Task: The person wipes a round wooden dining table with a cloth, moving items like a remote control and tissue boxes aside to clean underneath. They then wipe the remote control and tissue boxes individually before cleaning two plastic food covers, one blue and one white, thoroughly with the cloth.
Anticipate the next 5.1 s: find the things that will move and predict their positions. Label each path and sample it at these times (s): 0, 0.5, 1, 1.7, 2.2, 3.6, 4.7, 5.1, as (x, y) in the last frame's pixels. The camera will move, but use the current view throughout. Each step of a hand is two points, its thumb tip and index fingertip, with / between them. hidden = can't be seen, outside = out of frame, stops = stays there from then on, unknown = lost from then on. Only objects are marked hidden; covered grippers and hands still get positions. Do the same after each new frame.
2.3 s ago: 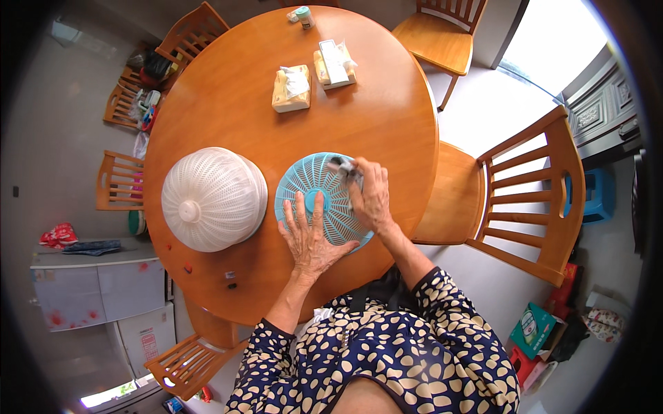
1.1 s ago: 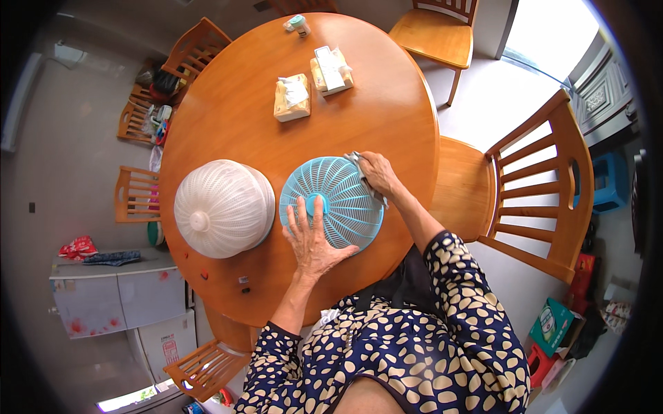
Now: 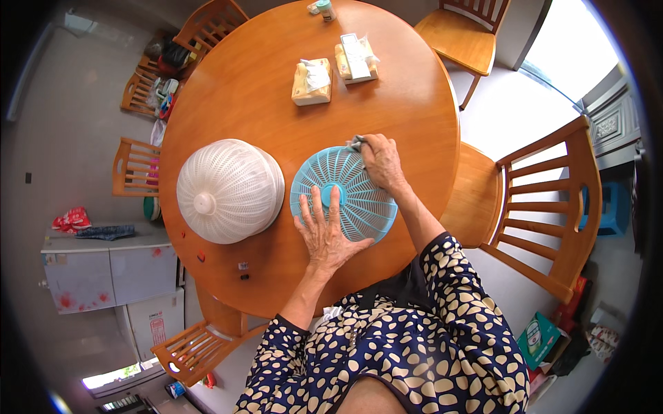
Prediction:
grey cleaning cloth: (358, 145) (379, 189) (387, 158) (361, 181) (350, 184) (382, 203) (307, 236) (296, 205)
left hand: (371, 242)/(335, 189) (365, 234)/(332, 186) (350, 246)/(334, 186) (365, 246)/(333, 194) (358, 231)/(327, 190) (348, 239)/(312, 193) (329, 203)/(319, 186) (297, 202)/(296, 191)
right hand: (364, 151)/(362, 145) (368, 212)/(376, 191) (388, 165)/(390, 152) (354, 212)/(351, 197) (348, 217)/(346, 198) (382, 214)/(387, 190) (354, 219)/(335, 192) (353, 219)/(336, 192)

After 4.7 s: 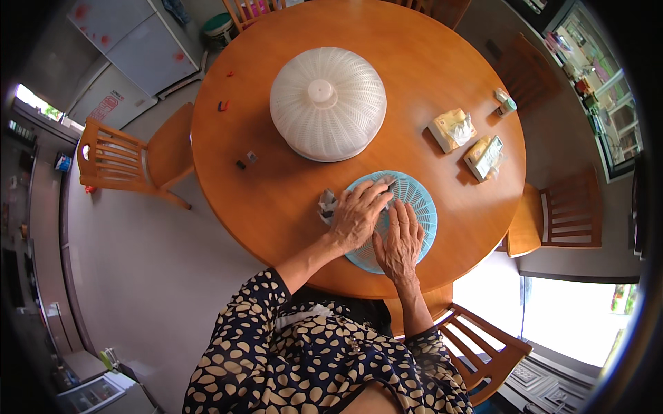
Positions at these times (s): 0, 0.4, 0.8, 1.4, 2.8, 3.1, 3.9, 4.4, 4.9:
blue plastic food cover: (391, 220) (386, 221) (387, 221) (385, 222) (384, 221) (389, 221) (382, 222) (462, 223) (464, 221)
grey cleaning cloth: (337, 204) (351, 175) (337, 201) (347, 174) (352, 214) (347, 202) (322, 242) (399, 231) (412, 232)
left hand: (379, 206)/(390, 191) (356, 175)/(362, 166) (377, 211)/(389, 191) (382, 175)/(387, 167) (355, 230)/(358, 212) (382, 201)/(391, 189) (341, 259)/(332, 213) (414, 253)/(417, 206) (424, 248)/(427, 208)
right hand: (377, 235)/(393, 207) (377, 235)/(393, 208) (378, 237)/(394, 210) (376, 237)/(393, 210) (376, 236)/(391, 207) (378, 239)/(394, 206) (380, 230)/(392, 207) (462, 228)/(487, 209) (472, 225)/(493, 209)

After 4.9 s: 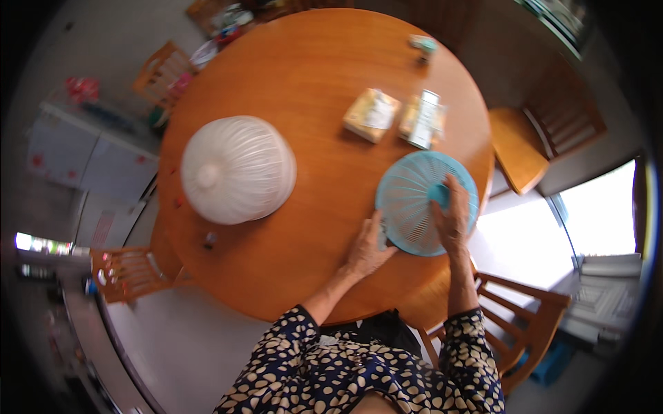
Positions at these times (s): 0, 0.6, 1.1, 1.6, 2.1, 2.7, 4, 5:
grey cleaning cloth: (381, 236) (282, 254) (287, 273) (287, 273) (287, 273) (287, 273) (287, 273) (392, 293)
translucent white plastic food cover: (236, 170) (236, 170) (241, 168) (235, 164) (259, 192) (291, 206) (240, 195) (317, 263)
left hand: (397, 248)/(381, 208) (288, 249)/(252, 231) (220, 196)/(204, 173) (204, 194)/(191, 168) (214, 240)/(197, 190) (240, 238)/(224, 201) (160, 208)/(189, 192) (261, 267)/(259, 259)
right hand: (435, 203)/(448, 176) (294, 217)/(286, 201) (246, 166)/(251, 155) (261, 151)/(297, 135) (319, 210)/(340, 181) (352, 223)/(364, 197) (310, 197)/(319, 165) (390, 296)/(405, 283)

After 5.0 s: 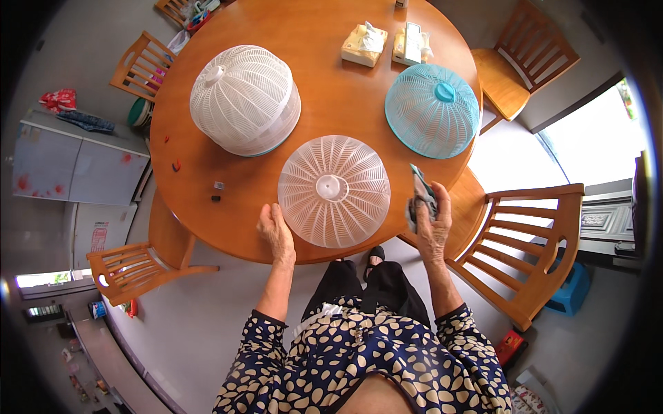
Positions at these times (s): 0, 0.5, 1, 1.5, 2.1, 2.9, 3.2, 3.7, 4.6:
grey cleaning cloth: (421, 199) (353, 178) (359, 157) (327, 143) (306, 161) (393, 167) (392, 202) (397, 164) (357, 195)
left hand: (275, 204)/(270, 203) (343, 207)/(316, 173) (354, 211)/(326, 172) (361, 231)/(345, 194) (354, 222)/(344, 196) (351, 215)/(338, 184) (351, 212)/(337, 181) (352, 213)/(341, 182) (342, 209)/(329, 171)
right hand: (420, 202)/(431, 185) (362, 198)/(359, 177) (362, 175)/(362, 158) (341, 147)/(333, 138) (325, 172)/(312, 157) (390, 174)/(389, 165) (388, 212)/(398, 190) (395, 168)/(396, 165) (357, 219)/(364, 196)

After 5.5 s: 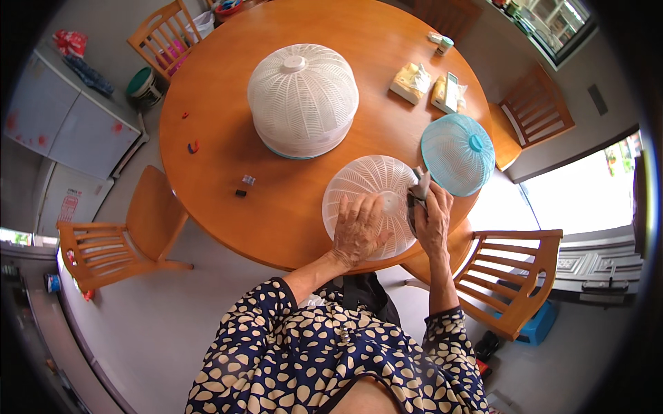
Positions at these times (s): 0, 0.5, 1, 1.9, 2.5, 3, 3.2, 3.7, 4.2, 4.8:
grey cleaning cloth: (417, 195) (386, 163) (379, 162) (385, 166) (386, 168) (370, 171) (368, 169) (352, 159) (344, 183) (346, 156)
translucent white plastic food cover: (373, 207) (367, 207) (359, 202) (364, 204) (358, 203) (358, 200) (354, 202) (354, 205) (349, 210) (354, 204)
left hand: (391, 231)/(380, 198) (387, 238)/(380, 218) (366, 213)/(327, 189) (372, 202)/(364, 204) (360, 212)/(351, 214) (361, 214)/(348, 208) (365, 219)/(346, 196) (368, 224)/(358, 198) (360, 231)/(356, 204) (369, 223)/(358, 198)
right hand: (420, 207)/(420, 187) (393, 174)/(385, 160) (387, 170)/(378, 158) (386, 167)/(380, 161) (387, 173)/(381, 160) (376, 183)/(370, 166) (375, 183)/(369, 165) (360, 168)/(353, 158) (356, 194)/(346, 181) (349, 155)/(348, 158)

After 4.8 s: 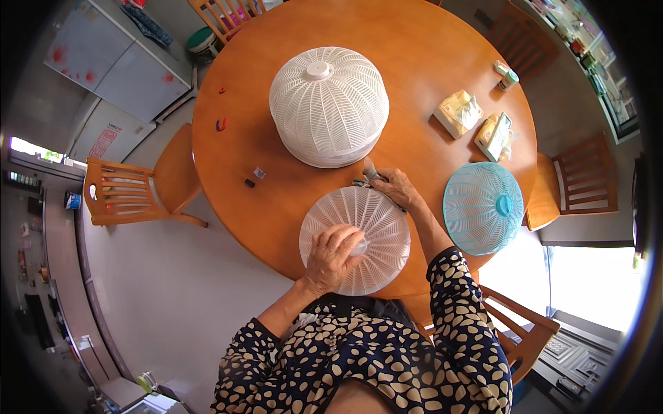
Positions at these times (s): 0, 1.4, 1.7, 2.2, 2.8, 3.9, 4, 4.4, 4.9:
grey cleaning cloth: (370, 178) (344, 227) (347, 198) (313, 253) (355, 202) (384, 223) (379, 220) (390, 223) (407, 236)
translucent white plastic food cover: (354, 241) (364, 254) (359, 255) (363, 258) (366, 264) (405, 273) (405, 273) (405, 273) (383, 253)
left hand: (366, 259)/(363, 233) (375, 282)/(384, 263) (377, 280)/(387, 261) (383, 281)/(392, 266) (385, 280)/(394, 265) (357, 204)/(372, 194) (352, 199)/(370, 190) (374, 217)/(386, 209) (385, 263)/(375, 233)
right hand: (373, 179)/(372, 180) (355, 236)/(351, 228) (347, 197)/(346, 199) (325, 256)/(328, 254) (360, 201)/(365, 203) (448, 216)/(445, 206) (444, 221)/(452, 195) (388, 259)/(389, 205) (396, 258)/(408, 228)

